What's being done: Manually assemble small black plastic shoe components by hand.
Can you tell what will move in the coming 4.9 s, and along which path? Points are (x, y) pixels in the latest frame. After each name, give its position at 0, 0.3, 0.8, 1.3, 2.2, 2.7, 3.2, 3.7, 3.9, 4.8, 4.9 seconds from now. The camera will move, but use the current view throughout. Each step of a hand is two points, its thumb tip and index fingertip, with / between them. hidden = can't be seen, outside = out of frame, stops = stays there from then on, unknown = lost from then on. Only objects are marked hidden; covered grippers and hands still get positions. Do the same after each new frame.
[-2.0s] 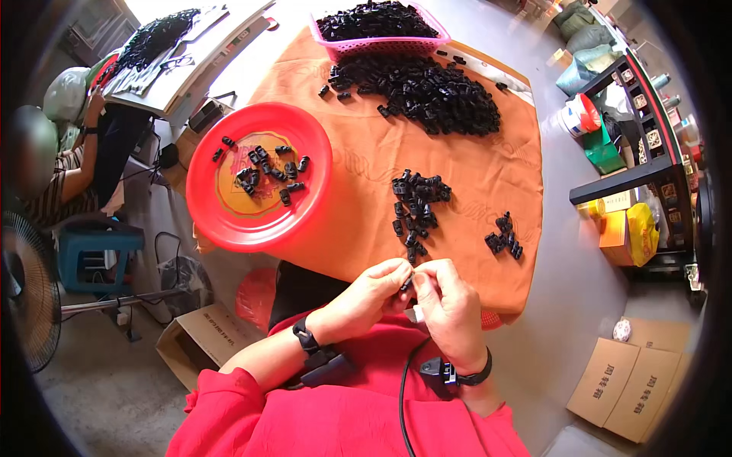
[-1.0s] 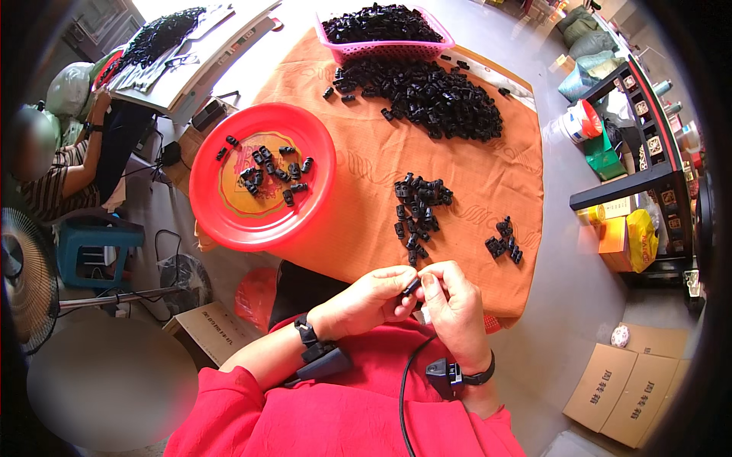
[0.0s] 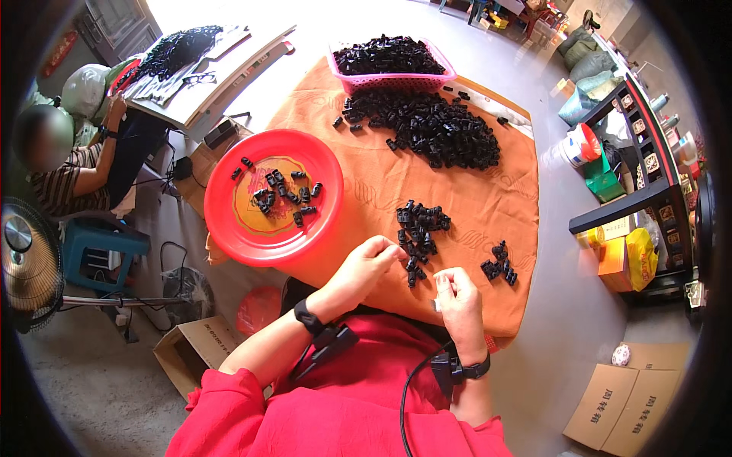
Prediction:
small knife with white and blue wrapped handle: (438, 304) (437, 303) (427, 304) (422, 300) (425, 303) (436, 332) (427, 343) (428, 347) (425, 350) (415, 349) (415, 350)
small black plastic part: hidden hidden (388, 251) (389, 252) (376, 264) (411, 294) (415, 305) (416, 307) (415, 310) (406, 309) (406, 311)
left hand: (399, 249)/(397, 259) (406, 256)/(393, 242) (397, 259)/(389, 248) (398, 259)/(394, 250) (394, 262)/(400, 252) (400, 289)/(413, 287) (398, 289)/(412, 300) (405, 298)/(412, 299) (401, 298)/(412, 299) (400, 293)/(407, 303) (402, 293)/(401, 306)
right hand: (440, 275)/(437, 281) (442, 276)/(438, 281) (431, 279)/(430, 281) (431, 275)/(434, 277) (432, 277)/(434, 277) (433, 297)/(431, 296) (422, 311)/(425, 299) (425, 316)/(427, 300) (419, 320)/(427, 305) (405, 326)/(413, 293) (404, 325)/(409, 295)

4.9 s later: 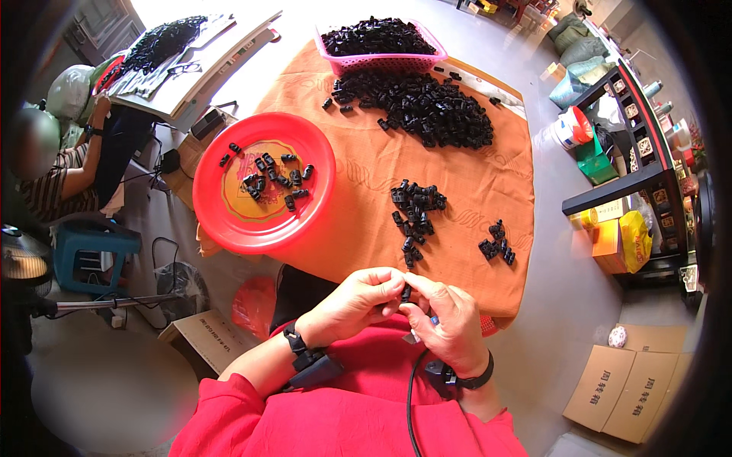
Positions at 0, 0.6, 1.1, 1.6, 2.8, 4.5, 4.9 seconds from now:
small knife with white and blue wrapped handle: (417, 334) (419, 328) (426, 308) (412, 298) (418, 292) (477, 216) (480, 205)
small black plastic part: (406, 294) (408, 296) (408, 291) (408, 288) (413, 282) (364, 181) hidden
left hand: (401, 275)/(401, 289) (406, 279)/(403, 292) (407, 272)/(416, 293) (402, 273)/(406, 291) (409, 269)/(415, 285) (362, 172)/(368, 184) (282, 176)/(277, 170)
right hand: (405, 308)/(409, 276) (413, 295)/(416, 284) (432, 278)/(429, 268) (426, 272)/(429, 255) (430, 269)/(435, 253) (480, 195)/(467, 198) (477, 194)/(466, 196)

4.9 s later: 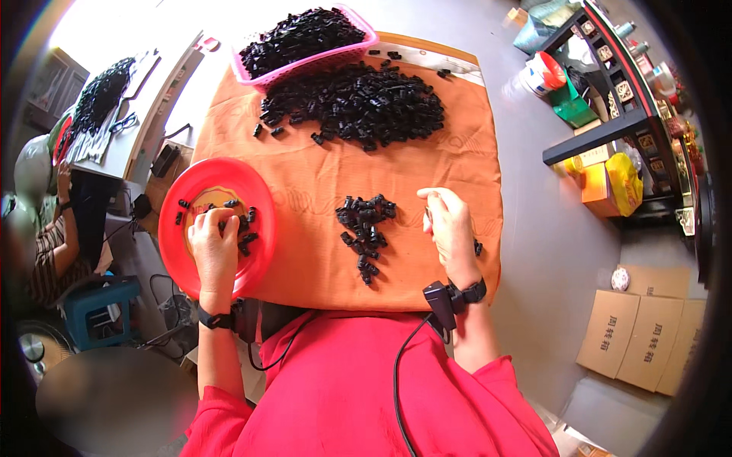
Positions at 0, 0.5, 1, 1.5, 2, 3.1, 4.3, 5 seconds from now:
small knife with white and blue wrapped handle: (429, 214) (429, 214) (430, 214) (421, 224) (409, 235) stops
left hand: (233, 221)/(227, 216) (249, 209)/(247, 202) (332, 189)/(341, 185) (321, 154)/(326, 147) (291, 137)/(293, 131) (335, 147)/(335, 139) (436, 286)/(441, 263) (341, 191)/(352, 192)
right hand: (430, 194)/(418, 198) (435, 196)/(422, 199) (423, 217)/(426, 211) (419, 214)/(424, 209) (343, 257)/(342, 233) (343, 252)/(338, 240) (479, 157)/(469, 151) (409, 238)/(421, 227)

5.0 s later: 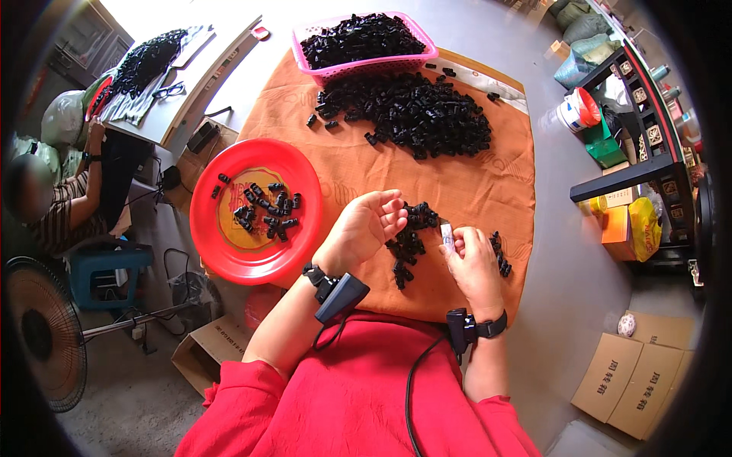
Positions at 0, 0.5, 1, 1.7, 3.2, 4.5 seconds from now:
small knife with white and blue wrapped handle: (448, 239) (453, 237) (462, 237) (467, 237) (453, 236) (462, 235)
left hand: (388, 192)/(398, 195) (397, 224)/(401, 223) (396, 284)/(407, 274) (399, 282)/(402, 277) (418, 239)/(429, 239) (415, 228)/(425, 226)
right hand: (445, 249)/(457, 240) (452, 241)/(457, 240) (464, 234)/(458, 224) (472, 234)/(461, 221) (456, 244)/(444, 244) (430, 241)/(439, 238)

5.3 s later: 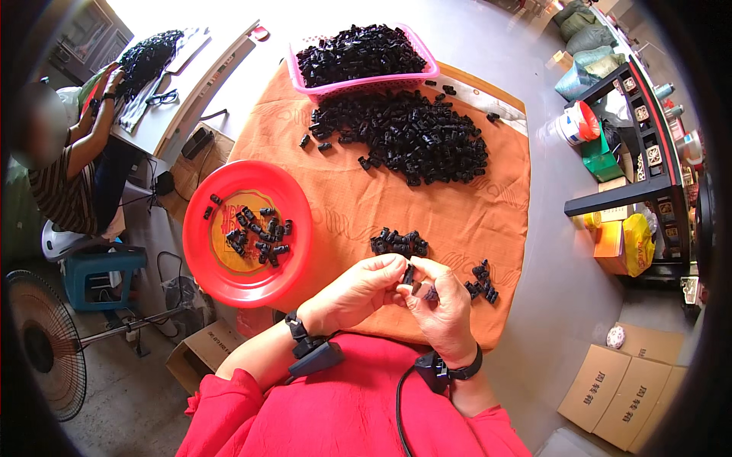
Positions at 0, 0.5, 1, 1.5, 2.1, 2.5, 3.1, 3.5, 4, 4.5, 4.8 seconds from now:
small knife with white and blue wrapped handle: (431, 295) (433, 295) (438, 294) (437, 297) (433, 300) (432, 301) (416, 284) (413, 282) (406, 289) stops
left hand: (401, 262)/(415, 272) (401, 265)/(416, 275) (403, 271)/(404, 284) (402, 271)/(414, 281) (398, 268)/(411, 274) (402, 268)/(414, 282) (394, 260)/(409, 274) (393, 258)/(408, 275) stops
right hand: (406, 295)/(417, 262) (405, 295)/(412, 269) (414, 283)/(414, 280) (412, 290)/(414, 278) (406, 295)/(416, 280) (405, 292)/(411, 273) (425, 280)/(425, 282) (423, 278)/(424, 279) (416, 272)/(422, 248) stops

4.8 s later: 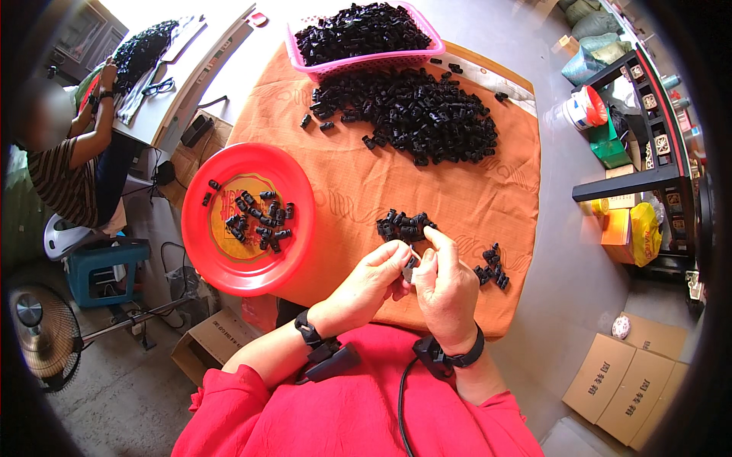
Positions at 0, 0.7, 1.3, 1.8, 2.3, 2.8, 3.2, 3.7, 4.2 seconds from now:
small knife with white and blue wrapped handle: (414, 275) (436, 267) (423, 279) (414, 282) (428, 273) (441, 276) (439, 283) (423, 311) (416, 343)
small black plastic part: (411, 262) (408, 265) (404, 268) (409, 268) (408, 272) (393, 257) hidden hidden hidden
left hand: (405, 247)/(415, 265) (407, 247)/(415, 267) (405, 251)/(414, 267) (406, 251)/(414, 270) (406, 253)/(415, 270) (384, 239)/(399, 249) (401, 282)/(388, 265) (406, 290)/(398, 288) (402, 316)/(406, 326)
right hand: (428, 254)/(432, 232) (448, 250)/(458, 226) (433, 257)/(434, 242) (424, 263)/(429, 251) (440, 253)/(443, 242) (452, 252)/(446, 249) (452, 260)/(444, 258) (430, 288)/(427, 278) (415, 319)/(410, 314)

